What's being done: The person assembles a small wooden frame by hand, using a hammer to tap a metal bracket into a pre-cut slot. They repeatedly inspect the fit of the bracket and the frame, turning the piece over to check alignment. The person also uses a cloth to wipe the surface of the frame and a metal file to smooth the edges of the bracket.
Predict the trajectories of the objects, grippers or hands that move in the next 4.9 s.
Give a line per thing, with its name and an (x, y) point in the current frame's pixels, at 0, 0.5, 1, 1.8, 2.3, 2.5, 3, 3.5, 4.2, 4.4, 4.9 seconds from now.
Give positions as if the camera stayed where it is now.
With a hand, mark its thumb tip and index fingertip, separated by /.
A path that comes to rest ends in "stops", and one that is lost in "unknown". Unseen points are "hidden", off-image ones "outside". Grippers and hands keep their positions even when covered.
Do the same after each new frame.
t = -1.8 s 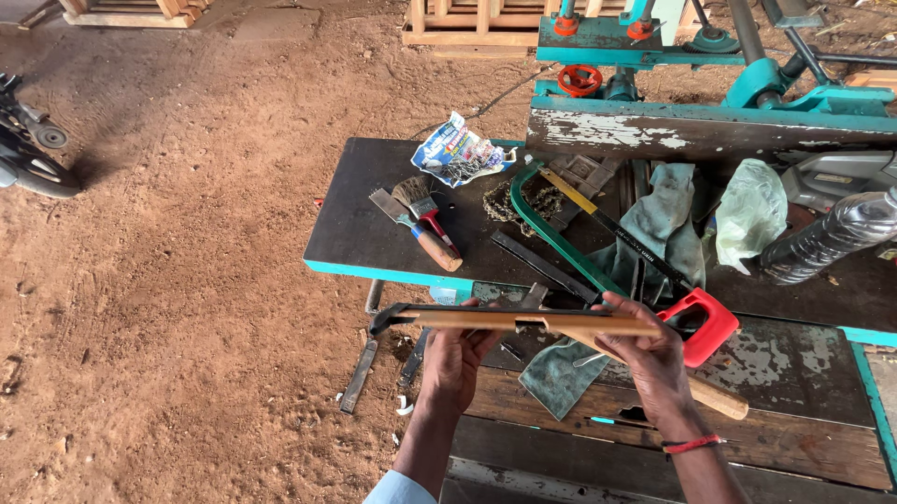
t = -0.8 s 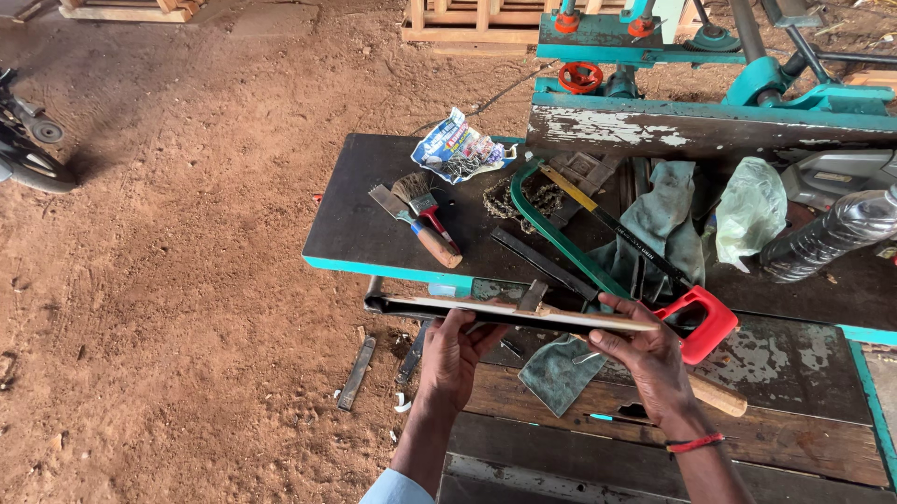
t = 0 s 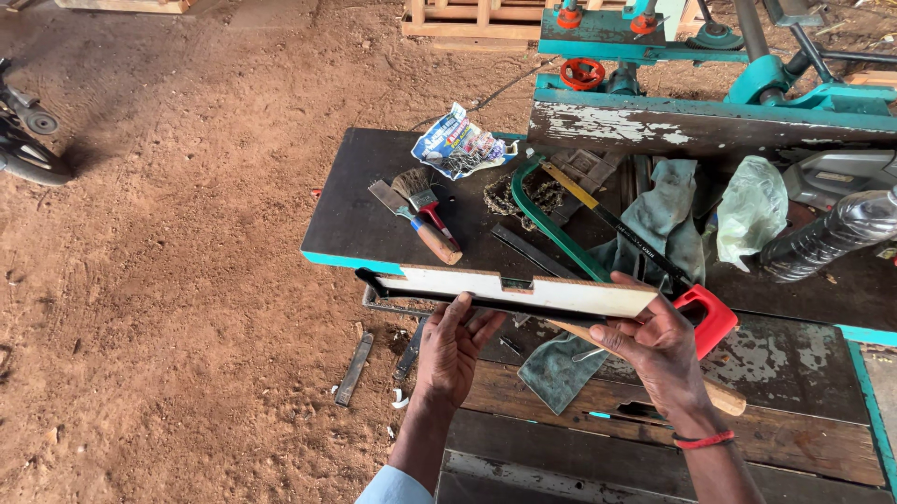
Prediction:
notched white board with metal bracket: (510, 295) (506, 296) (481, 314) (491, 303) (459, 341) (454, 355) (487, 378) (471, 381) (468, 386) (473, 388) (469, 393)
wooden-handled hammer: (582, 333) (582, 333) (582, 333) (582, 333) (582, 333) (582, 333) (595, 335) (508, 342) (490, 343) stops
left hand: (463, 297)/(472, 291) (461, 299)/(464, 291) (444, 312)/(445, 294) (448, 303)/(462, 303) (416, 307)/(420, 323) (429, 313)/(419, 327) (474, 342)/(452, 327) (464, 339)/(454, 328) (450, 357)/(440, 343) (448, 358)/(441, 343) (450, 383)/(435, 346)
right hand: (598, 333)/(612, 281) (595, 333)/(596, 304) (573, 338)/(566, 319) (583, 325)/(575, 315) (558, 379)/(553, 366) (576, 355)/(583, 330) (561, 335)/(575, 313) (519, 362)/(509, 322) (509, 367)/(496, 331) (512, 367)/(498, 331) (506, 368)/(490, 334)

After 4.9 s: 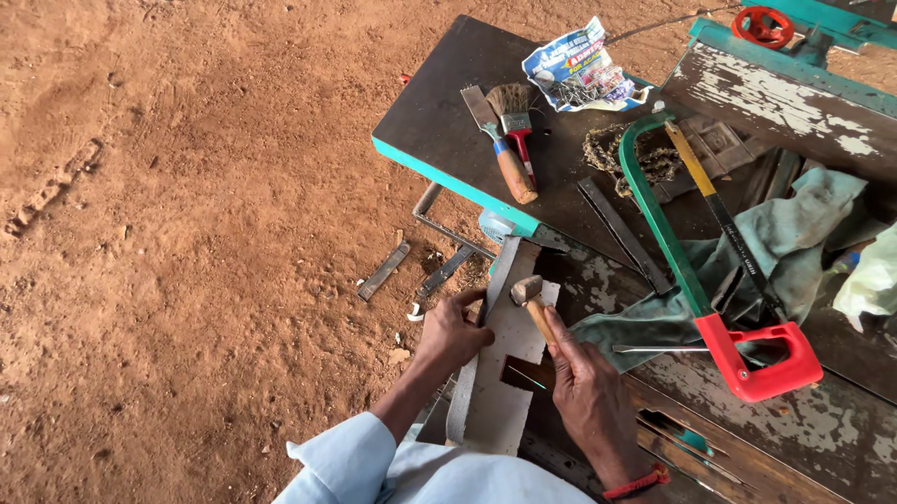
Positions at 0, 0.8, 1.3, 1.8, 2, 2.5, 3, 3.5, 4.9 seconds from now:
notched white board with metal bracket: (500, 353) (499, 356) (497, 348) (497, 352) (500, 349) (512, 324) (515, 317) (501, 341) (491, 346)
wooden-handled hammer: (545, 326) (528, 329) (507, 330) (495, 327) (498, 329) (533, 275) (523, 290) (514, 361) (577, 381)
left hand: (484, 337)/(480, 292) (482, 336)/(475, 316) (491, 341)/(473, 321) (490, 337)/(475, 329) (491, 336)/(480, 331) (510, 298)/(499, 287) (515, 295)/(499, 284) (491, 324)/(480, 319) (500, 321)/(480, 300)
right hand: (552, 348)/(549, 307) (557, 358)/(547, 315) (541, 356)/(529, 310) (528, 350)/(516, 308) (533, 356)/(519, 315) (568, 304)/(560, 262) (550, 315)/(539, 277) (558, 380)/(541, 344) (595, 397)/(602, 366)

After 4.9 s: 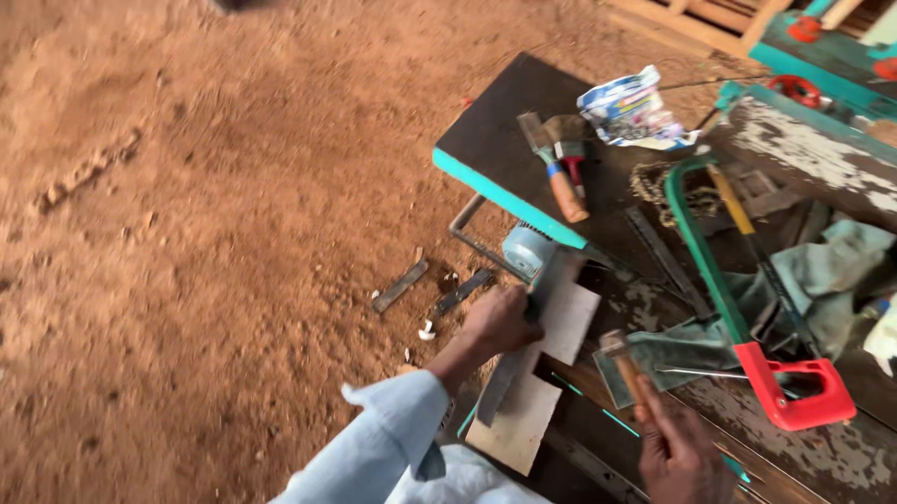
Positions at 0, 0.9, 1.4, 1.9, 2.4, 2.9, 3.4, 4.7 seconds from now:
notched white board with metal bracket: (530, 357) (659, 305) (712, 294) (685, 284) (642, 279) (670, 305) (676, 301) (569, 276)
wooden-handled hammer: (635, 384) (728, 411) (819, 438) stops
left hand: (541, 332)/(521, 311) (629, 305)/(644, 289) (665, 296)/(680, 274) (642, 289)/(649, 260) (615, 281)/(610, 271) (564, 259)/(573, 237) (570, 262)/(571, 261) (594, 316)/(551, 278)
right hand: (639, 411)/(648, 379) (694, 392)/(699, 381) (760, 389)/(761, 398) (757, 372)/(766, 362) (721, 343)/(722, 329) (749, 362)/(749, 346) (765, 366)/(762, 354) (604, 352)/(614, 332)

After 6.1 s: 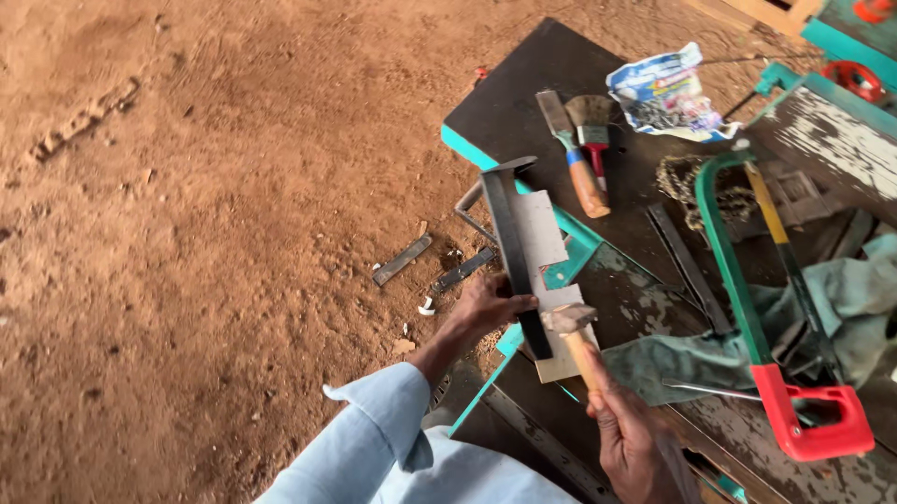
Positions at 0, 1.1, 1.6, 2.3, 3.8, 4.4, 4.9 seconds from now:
notched white board with metal bracket: (534, 269) (541, 262) (548, 259) (564, 276) (670, 318) (689, 338) (706, 340)
wooden-handled hammer: (586, 361) (617, 340) (592, 362) (759, 429) (774, 457) stops
left hand: (532, 302)/(526, 296) (550, 296)/(542, 287) (556, 292)/(545, 287) (580, 294)/(593, 278) (608, 265)/(607, 259) (586, 263)/(571, 254) (585, 262)/(596, 251)
right hand: (595, 395)/(594, 346) (629, 382)/(631, 336) (602, 394)/(601, 347) (745, 450)/(781, 426) (773, 417)/(772, 389) (785, 422)/(776, 398) (796, 422)/(788, 397)

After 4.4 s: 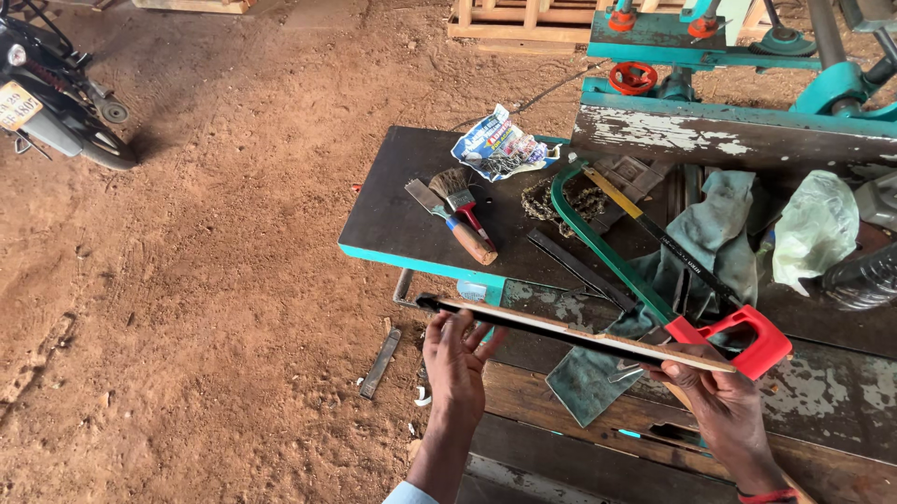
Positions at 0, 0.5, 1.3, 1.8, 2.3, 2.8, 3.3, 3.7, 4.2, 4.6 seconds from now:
notched white board with metal bracket: (572, 335) (586, 330) (628, 311) (620, 312) (601, 320) (535, 328) (532, 323) (577, 341) (641, 340) (657, 339)
wooden-handled hammer: (683, 396) (683, 396) (683, 396) (683, 396) (683, 396) (699, 402) (836, 417) (876, 425) (865, 436) (865, 436)
left hand: (462, 312)/(454, 307) (464, 311)/(470, 297) (494, 311)/(499, 308) (487, 301)/(498, 292) (492, 319)/(486, 314) (438, 325)/(440, 321) (431, 313)/(434, 310) (469, 313)/(473, 310) (510, 294)/(530, 294) (513, 303)/(527, 294)
right hand: (675, 370)/(662, 352) (685, 364)/(674, 345) (731, 332)/(732, 326) (713, 344)/(712, 328) (713, 357)/(703, 343) (673, 403)/(691, 374) (823, 423)/(856, 413) (868, 400)/(891, 384) (779, 349)/(771, 336) (799, 349)/(789, 340)

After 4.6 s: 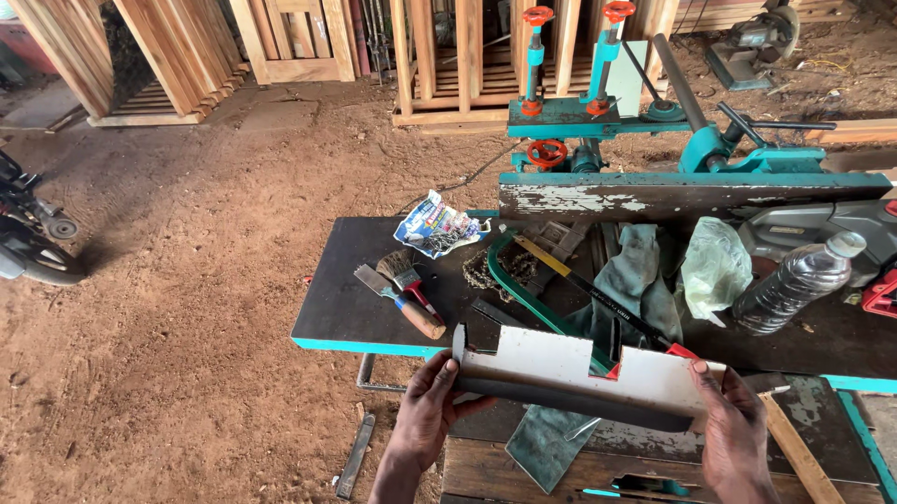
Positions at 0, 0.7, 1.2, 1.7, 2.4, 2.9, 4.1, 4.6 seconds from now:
notched white board with metal bracket: (582, 378) (569, 378) (557, 379) (538, 370) (519, 373) (500, 390) (494, 376) (494, 376)
green hacksaw with red handle: (589, 304) (589, 304) (589, 304) (589, 304) (589, 304) (582, 320) (331, 294) (357, 282)
scraper with wood and blue handle: (401, 301) (401, 301) (401, 301) (401, 301) (401, 301) (401, 301) (399, 295) (444, 291)
red-handled paintbrush: (406, 277) (406, 277) (406, 277) (406, 277) (406, 277) (406, 277) (407, 272) (448, 268)
left hand: (449, 363)/(463, 353) (455, 371)/(460, 348) (451, 377)/(450, 357) (471, 364)/(482, 371) (473, 367)/(489, 399) (476, 368)/(478, 408) (299, 297)/(307, 294) (330, 278)/(327, 284)
right hand: (699, 369)/(693, 362) (681, 369)/(677, 364) (673, 361)/(666, 362) (652, 349)/(639, 344) (611, 297)/(626, 284) (580, 301)/(602, 294) (400, 308)/(404, 275) (443, 303)/(448, 277)

